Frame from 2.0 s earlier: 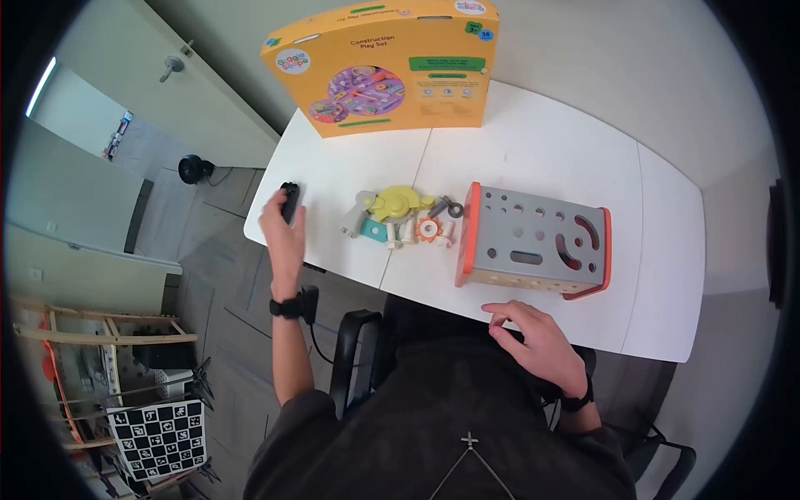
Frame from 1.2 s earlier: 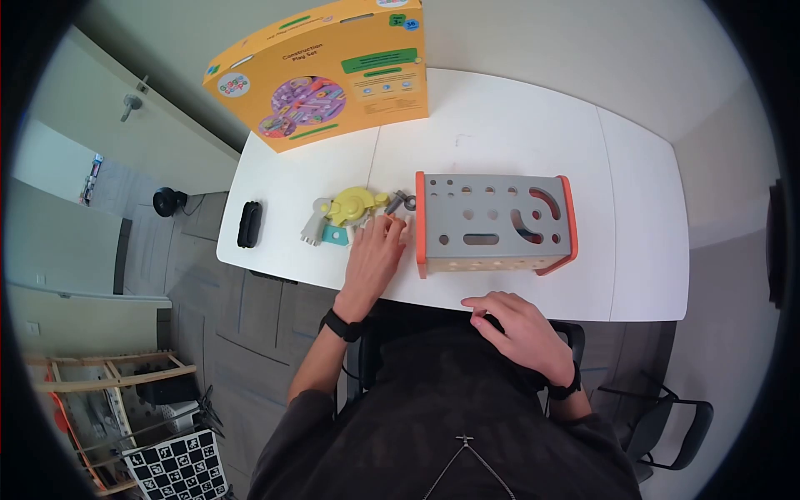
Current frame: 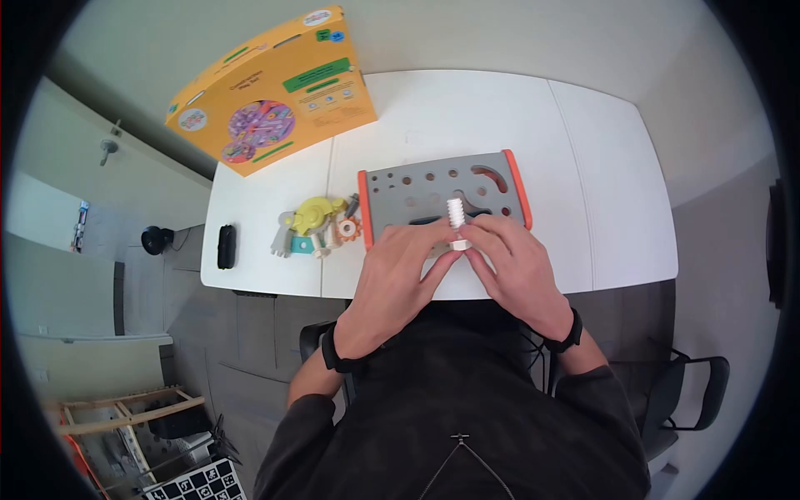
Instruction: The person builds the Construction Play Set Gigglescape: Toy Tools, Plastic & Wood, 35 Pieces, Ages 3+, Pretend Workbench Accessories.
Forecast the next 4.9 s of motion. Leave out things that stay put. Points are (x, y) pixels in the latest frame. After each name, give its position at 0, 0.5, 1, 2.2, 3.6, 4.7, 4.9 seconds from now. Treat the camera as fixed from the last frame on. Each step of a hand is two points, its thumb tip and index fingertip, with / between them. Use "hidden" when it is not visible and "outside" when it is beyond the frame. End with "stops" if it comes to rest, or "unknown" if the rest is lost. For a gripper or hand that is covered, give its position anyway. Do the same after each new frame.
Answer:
white toy bolt: (458, 224) (514, 208) hidden hidden (522, 206) (510, 200) (510, 205)
left hand: (454, 255)/(452, 234) (493, 219)/(503, 192) (489, 288)/(503, 276) (439, 300)/(440, 286) (488, 223)/(493, 192) (508, 213)/(502, 199) (503, 217)/(503, 204)
right hand: (468, 250)/(464, 227) (528, 210)/(519, 195) (541, 217)/(539, 212) (463, 313)/(462, 291) (528, 213)/(532, 201) (508, 208)/(522, 194) (509, 215)/(519, 199)

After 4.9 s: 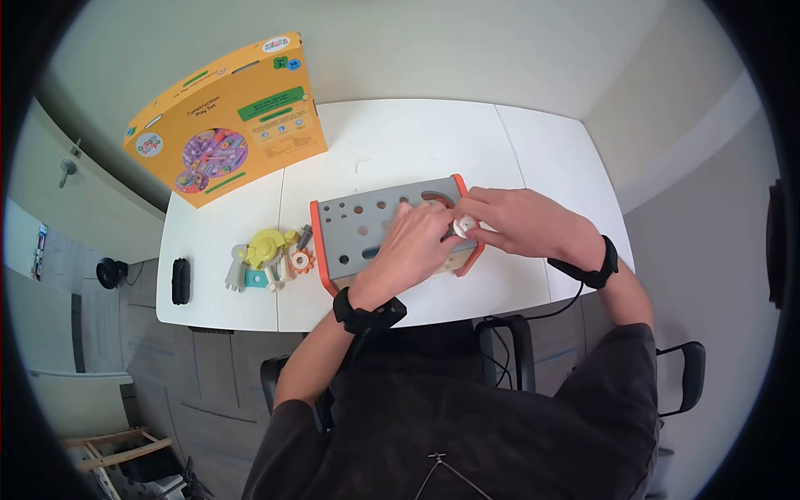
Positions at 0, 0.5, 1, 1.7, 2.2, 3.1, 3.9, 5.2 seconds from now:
left hand: (457, 239)/(456, 226) (452, 238)/(449, 228) (459, 256)/(449, 246) (454, 251)/(447, 240) (451, 251)/(445, 241) (451, 253)/(448, 240) (465, 258)/(445, 238) (462, 258)/(446, 238)
right hand: (463, 236)/(472, 221) (466, 238)/(475, 220) (458, 250)/(487, 237) (461, 247)/(474, 225) (455, 252)/(472, 230) (459, 253)/(487, 242) (459, 248)/(478, 235) (451, 244)/(464, 230)

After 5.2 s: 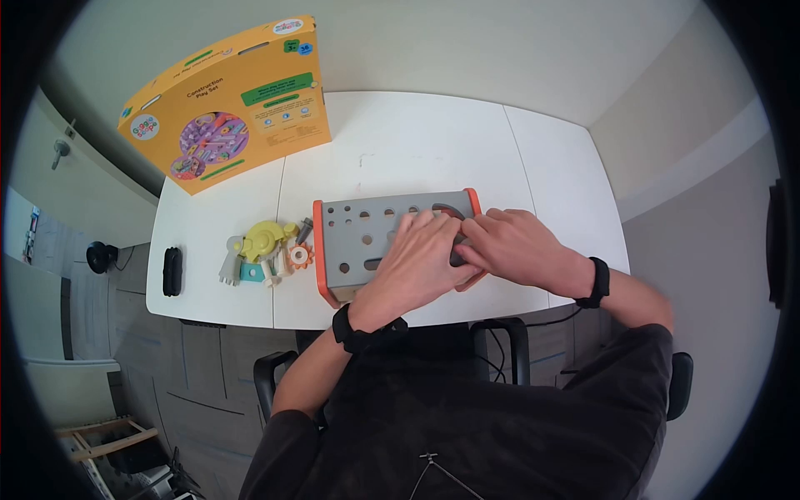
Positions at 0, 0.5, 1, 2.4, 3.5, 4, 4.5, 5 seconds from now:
left hand: (472, 264)/(456, 243) (466, 265)/(460, 243) (473, 264)/(460, 239) (471, 265)/(462, 237) (472, 276)/(475, 215) (476, 269)/(489, 201) (478, 268)/(497, 209) (475, 257)/(494, 207)
right hand: (462, 249)/(475, 235) (482, 261)/(474, 242) (461, 252)/(483, 243) (462, 257)/(476, 240) (466, 261)/(482, 246) (473, 275)/(489, 249) (473, 268)/(473, 234) (475, 267)/(466, 225)

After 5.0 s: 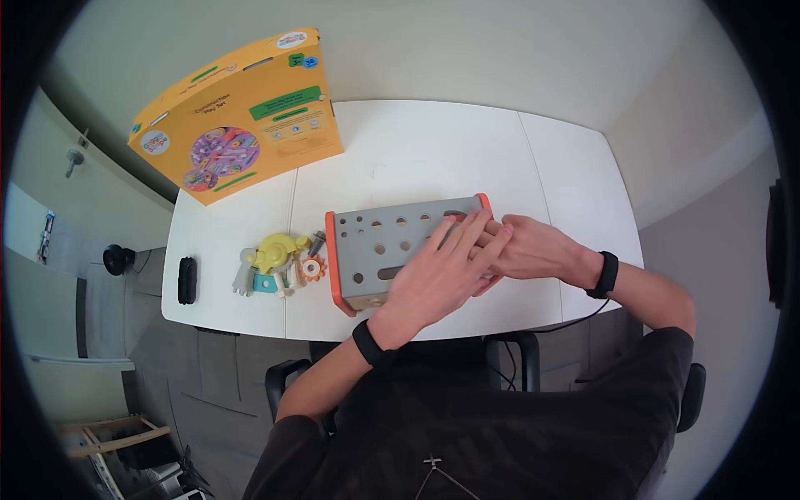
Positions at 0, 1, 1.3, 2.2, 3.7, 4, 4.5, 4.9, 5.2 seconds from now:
wooden toy toolbox with orange ends and blue handle: (409, 251) (414, 250) (414, 250) (414, 250) (444, 255) (437, 286) (426, 314) stops
white toy bolt: hidden (479, 258) (479, 258) (479, 258) hidden (480, 337) (447, 353) stops
gray toy bolt: (316, 244) (319, 232) (316, 223) (437, 315) (501, 285) (492, 309) (455, 329) stops
left hand: (485, 275)/(503, 225) (317, 238)/(315, 226) (308, 220)/(301, 217) (430, 316)/(433, 341) (410, 314)/(409, 286) (426, 324)/(422, 288) (388, 347)/(386, 296) (396, 337)/(386, 294) (338, 263)/(333, 243)
right hand: (485, 284)/(476, 241) (473, 285)/(472, 251) (479, 280)/(481, 254) (444, 335)/(441, 314) (499, 294)/(500, 275) (515, 306)/(481, 299) (466, 339)/(467, 311) (460, 336)/(458, 314) (459, 331)/(456, 312)

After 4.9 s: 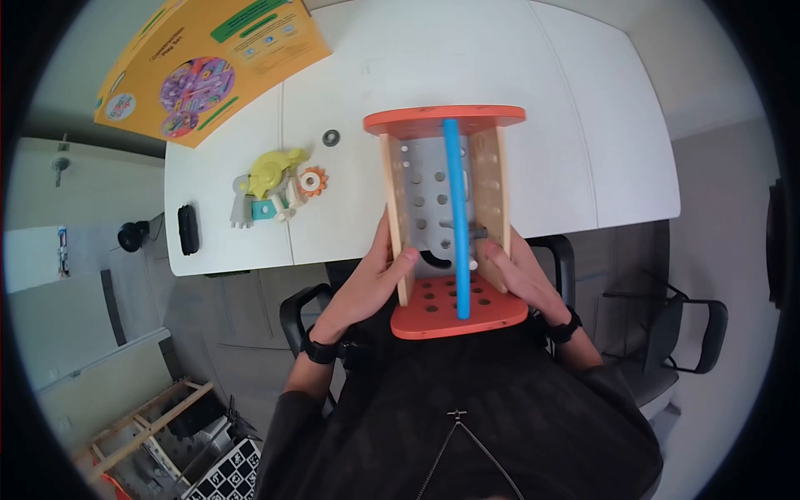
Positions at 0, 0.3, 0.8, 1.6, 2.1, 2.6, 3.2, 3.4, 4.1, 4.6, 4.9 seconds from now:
wooden toy toolbox with orange ends and blue handle: (450, 219) (450, 215) (443, 212) (430, 208) stops
gray toy nut: (331, 137) (331, 137) (338, 139) (463, 222) (464, 225) (473, 229) stops
left hand: (412, 248)/(396, 198) (335, 170)/(326, 148) (336, 146)/(331, 136) (444, 235)/(447, 220) (462, 236)/(452, 222) (467, 234)/(453, 222) (463, 235)/(456, 220) (463, 234)/(452, 222) (462, 236)/(452, 221) (462, 231)/(460, 218) (464, 231)/(462, 219)
right hand: (487, 243)/(483, 216) (486, 236)/(480, 214) (482, 231)/(478, 211) stops

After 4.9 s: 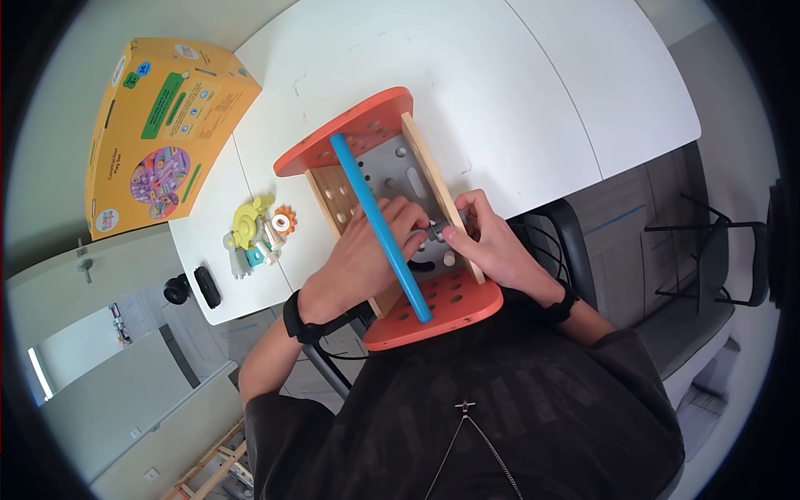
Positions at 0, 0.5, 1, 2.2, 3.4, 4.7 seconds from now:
gray toy bolt: (440, 231) (440, 230) (442, 229) (449, 227) (448, 226) (459, 221)
right hand: (442, 231)/(454, 213) (444, 232)/(454, 213) (447, 236)/(454, 211) (451, 248)/(457, 213) stops

